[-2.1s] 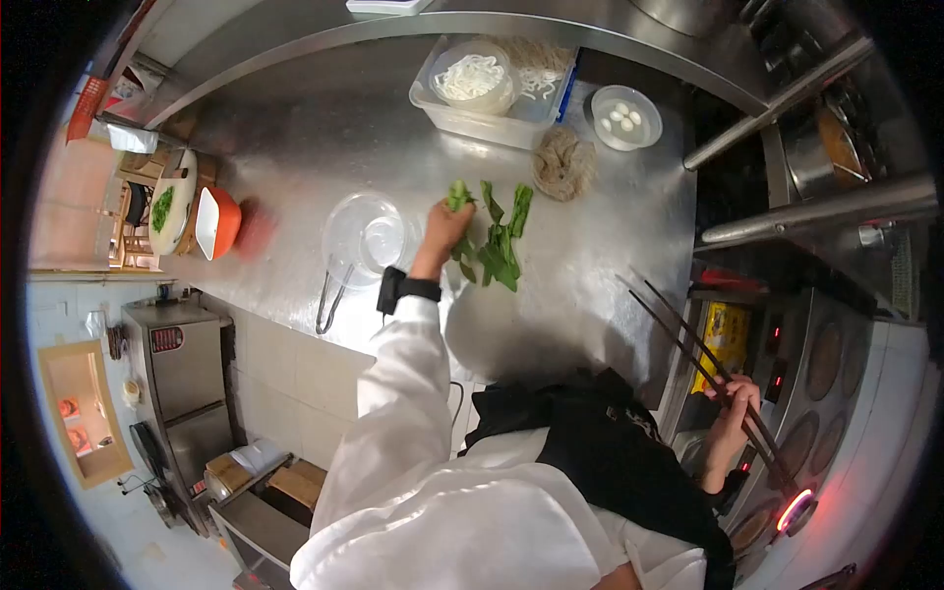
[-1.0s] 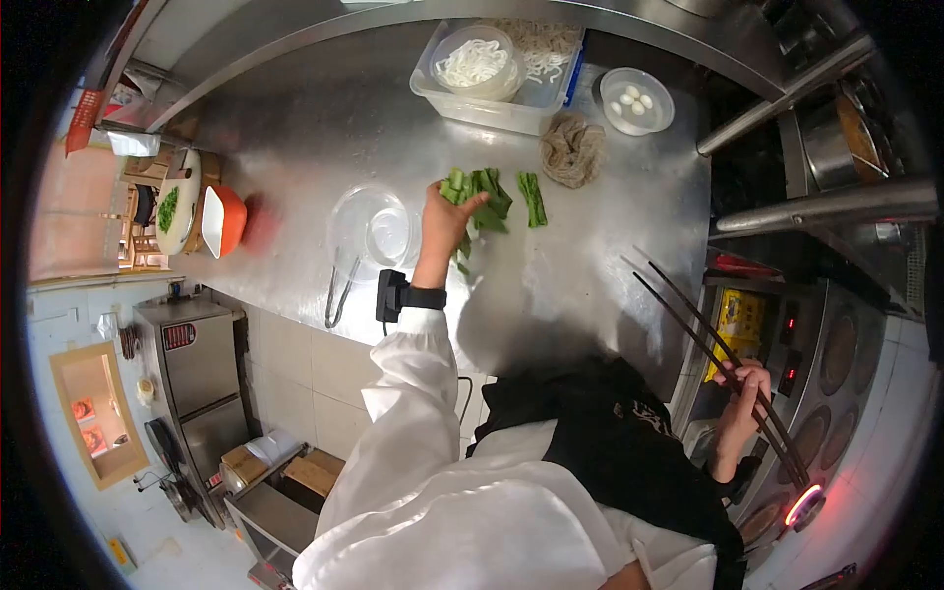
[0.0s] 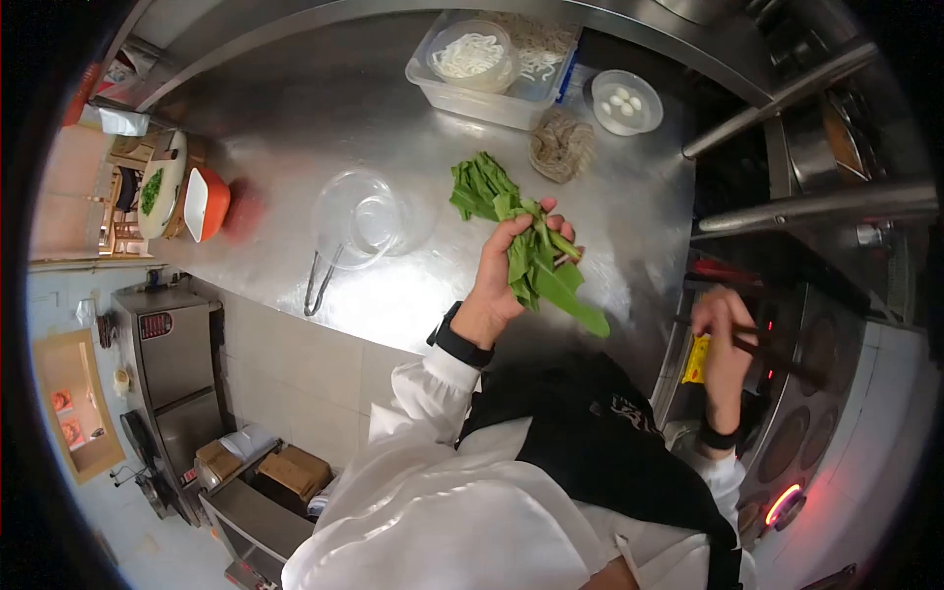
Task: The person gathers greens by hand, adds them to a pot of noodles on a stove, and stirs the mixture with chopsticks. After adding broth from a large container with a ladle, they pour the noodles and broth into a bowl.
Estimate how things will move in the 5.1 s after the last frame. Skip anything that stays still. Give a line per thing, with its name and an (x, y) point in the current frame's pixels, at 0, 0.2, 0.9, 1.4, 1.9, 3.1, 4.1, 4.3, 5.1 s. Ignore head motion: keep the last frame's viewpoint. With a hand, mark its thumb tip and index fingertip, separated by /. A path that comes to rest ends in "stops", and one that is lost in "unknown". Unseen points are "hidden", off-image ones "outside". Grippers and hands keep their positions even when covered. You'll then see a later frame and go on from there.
long dark chopsticks: (752, 348) (609, 293) (687, 290) (544, 218) (701, 301) (748, 441) outside outside outside
large bunch of leafy greens: (538, 258) (554, 278) (518, 278) (453, 305) (440, 206) (701, 414) (787, 530) (793, 537) (791, 538)
broad green leaf: (572, 302) (581, 296) (624, 248) (476, 199) (476, 199) hidden hidden hidden hidden
left hand: (524, 217)/(550, 202) (542, 235)/(576, 222) (509, 240)/(546, 230) (442, 270)/(469, 273) (457, 210)/(456, 205) (697, 384)/(704, 369) (804, 510)/(795, 517) (809, 520)/(798, 524) (802, 526)/(797, 527)
right hand: (713, 301)/(702, 309) (597, 327)/(612, 310) (632, 294)/(634, 292) (557, 251)/(565, 238) (677, 320)/(671, 316) (739, 458)/(740, 447) outside outside outside

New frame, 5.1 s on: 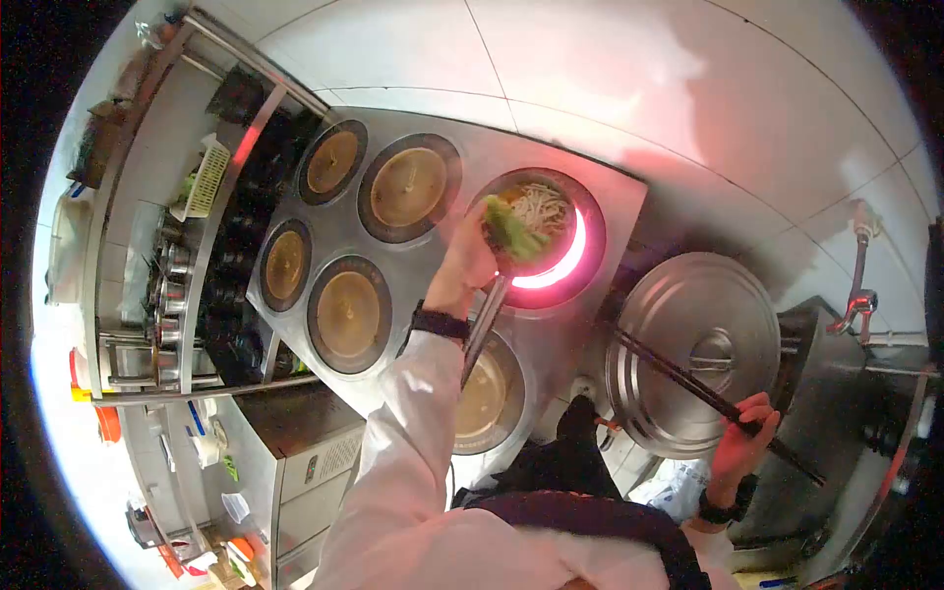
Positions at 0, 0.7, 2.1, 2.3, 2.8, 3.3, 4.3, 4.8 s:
long dark chopsticks: (715, 401) (618, 324) (593, 252) (586, 287) (641, 249) (599, 239) (575, 256) (611, 262)
large bunch of leafy greens: (512, 232) (490, 248) (480, 259) (485, 259) (491, 244) stops
left hand: (478, 202)/(503, 205) (442, 393)/(432, 377) (469, 403)/(435, 378) (473, 403)/(435, 378) (478, 408)/(430, 379) (481, 406)/(425, 379) (482, 409)/(433, 380) (483, 410)/(434, 382)
right hand: (773, 414)/(744, 424) (622, 312)/(609, 301) (600, 237)/(585, 242) (574, 271)/(564, 273) (626, 234)/(616, 243) (614, 224)/(602, 221) (581, 246)/(575, 252) (592, 252)/(584, 254)

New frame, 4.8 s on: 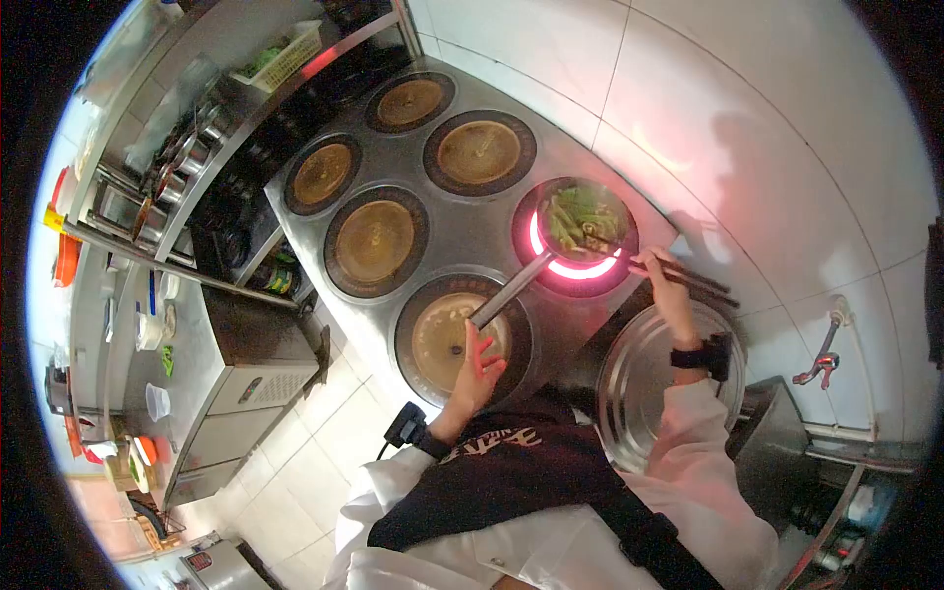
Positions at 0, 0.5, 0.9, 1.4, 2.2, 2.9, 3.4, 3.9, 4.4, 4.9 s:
long dark chopsticks: (661, 267) (647, 257) (636, 262) (640, 253) (661, 267) (676, 266) (635, 321) (583, 382) (524, 440) (495, 420)
left hand: (502, 363)/(463, 323) (502, 366)/(464, 325) (503, 366)/(465, 324) (505, 363)/(464, 323) (504, 365)/(464, 324) (499, 364)/(464, 325) (487, 357)/(490, 353) (483, 482)/(503, 478) (502, 505)/(514, 503) (491, 515)/(501, 499)
right hand: (651, 254)/(641, 255) (633, 246)/(626, 251) (639, 251)/(629, 255) (640, 237)/(629, 238) (644, 253)/(635, 254) (667, 257)/(657, 254) (552, 258)/(553, 240) (506, 391)/(514, 370) (640, 449)/(651, 435) (678, 384)/(681, 376)

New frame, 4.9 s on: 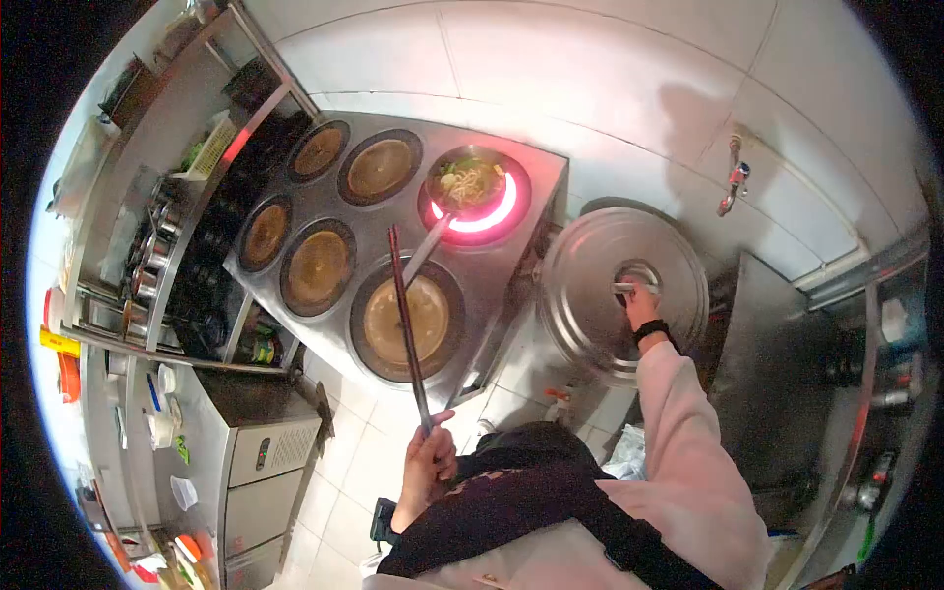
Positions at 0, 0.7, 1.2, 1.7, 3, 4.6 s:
long dark chopsticks: (409, 332) (501, 334) (553, 348) (479, 346) (374, 326) (466, 340)
round steel stockpot lid: (625, 291) (753, 339) (772, 365) stops
long steel ladle: (782, 488) (782, 488) (763, 496) (652, 372) (604, 276) (727, 488)
left hand: (439, 431)/(448, 415) (505, 399)/(510, 386) (527, 404)/(536, 396) (464, 422)/(477, 412) (396, 404)/(405, 386) (470, 453)/(468, 418)
right hand: (627, 287)/(626, 280) (765, 376)/(770, 372) (718, 491)/(715, 496) (643, 438)/(658, 413) (644, 381)/(647, 347) (666, 546)/(669, 529)

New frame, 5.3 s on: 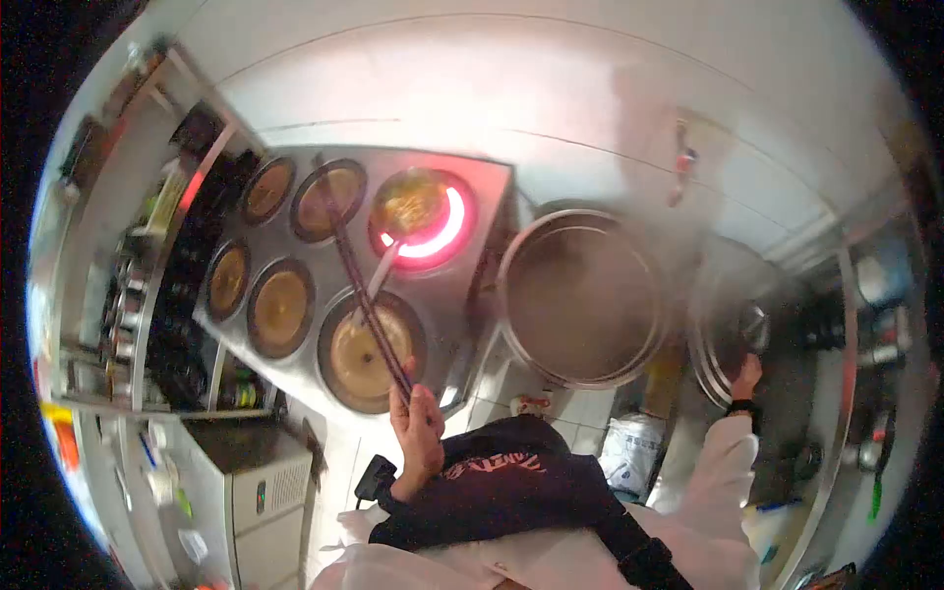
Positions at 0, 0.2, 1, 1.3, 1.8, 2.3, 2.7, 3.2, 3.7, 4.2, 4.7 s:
long dark chopsticks: (361, 292) (316, 314) (326, 373) (330, 397) (302, 507) (303, 548) (298, 546) (235, 534) (204, 538) (164, 538) (181, 581)
round steel stockpot lid: (740, 324) (736, 318) (572, 285) (562, 273) hidden hidden hidden hidden hidden hidden hidden
left hand: (420, 388)/(407, 364) (388, 399)/(378, 378) (380, 440)/(373, 421) (371, 437)/(363, 421) (326, 524)/(317, 508) (314, 573)/(314, 562) (301, 582)/(300, 574) (260, 584)/(256, 577) outside/(233, 585) (196, 579)/(198, 573) (191, 581)/(195, 581)
right hand: (750, 354)/(746, 354) (751, 320)/(746, 320) (579, 294)/(573, 292) (569, 277)/(563, 269) (328, 473)/(312, 454) (297, 542)/(305, 541) (291, 541)/(298, 541) (234, 531)/(241, 533) (199, 532)/(204, 534) (176, 546)/(173, 545) (180, 511)/(173, 500)

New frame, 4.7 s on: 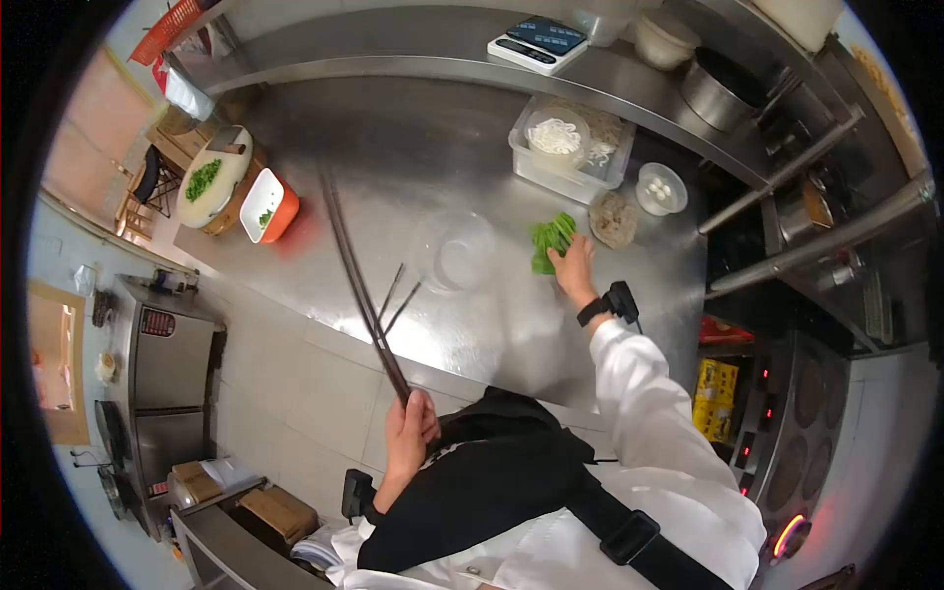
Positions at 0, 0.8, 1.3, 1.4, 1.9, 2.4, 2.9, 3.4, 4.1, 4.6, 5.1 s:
long dark chopsticks: (361, 295) (346, 212) (302, 244) (299, 248) (329, 235) (321, 252) (329, 252) (353, 248) (349, 252) (351, 239) (372, 239)
small bunch of leafy greens: (552, 240) (555, 245) (547, 134) (557, 138) stops
left hand: (420, 390)/(433, 407) (424, 337)/(434, 348) (407, 346)/(419, 356) (402, 351)/(416, 360) (421, 344)/(433, 355) (416, 352)/(429, 362) (421, 357)/(433, 365) (424, 352)/(437, 362) (405, 334)/(420, 347) (408, 326)/(423, 340) (420, 328)/(432, 342)
right hand: (548, 252)/(571, 236) (562, 245)/(560, 225) (553, 140)/(558, 126) (555, 177)/(557, 169) (557, 251)/(560, 249) (556, 230)/(560, 230) (494, 243)/(490, 236) (594, 243)/(595, 233) (448, 291)/(454, 282) (458, 293)/(463, 287) (497, 244)/(492, 236)

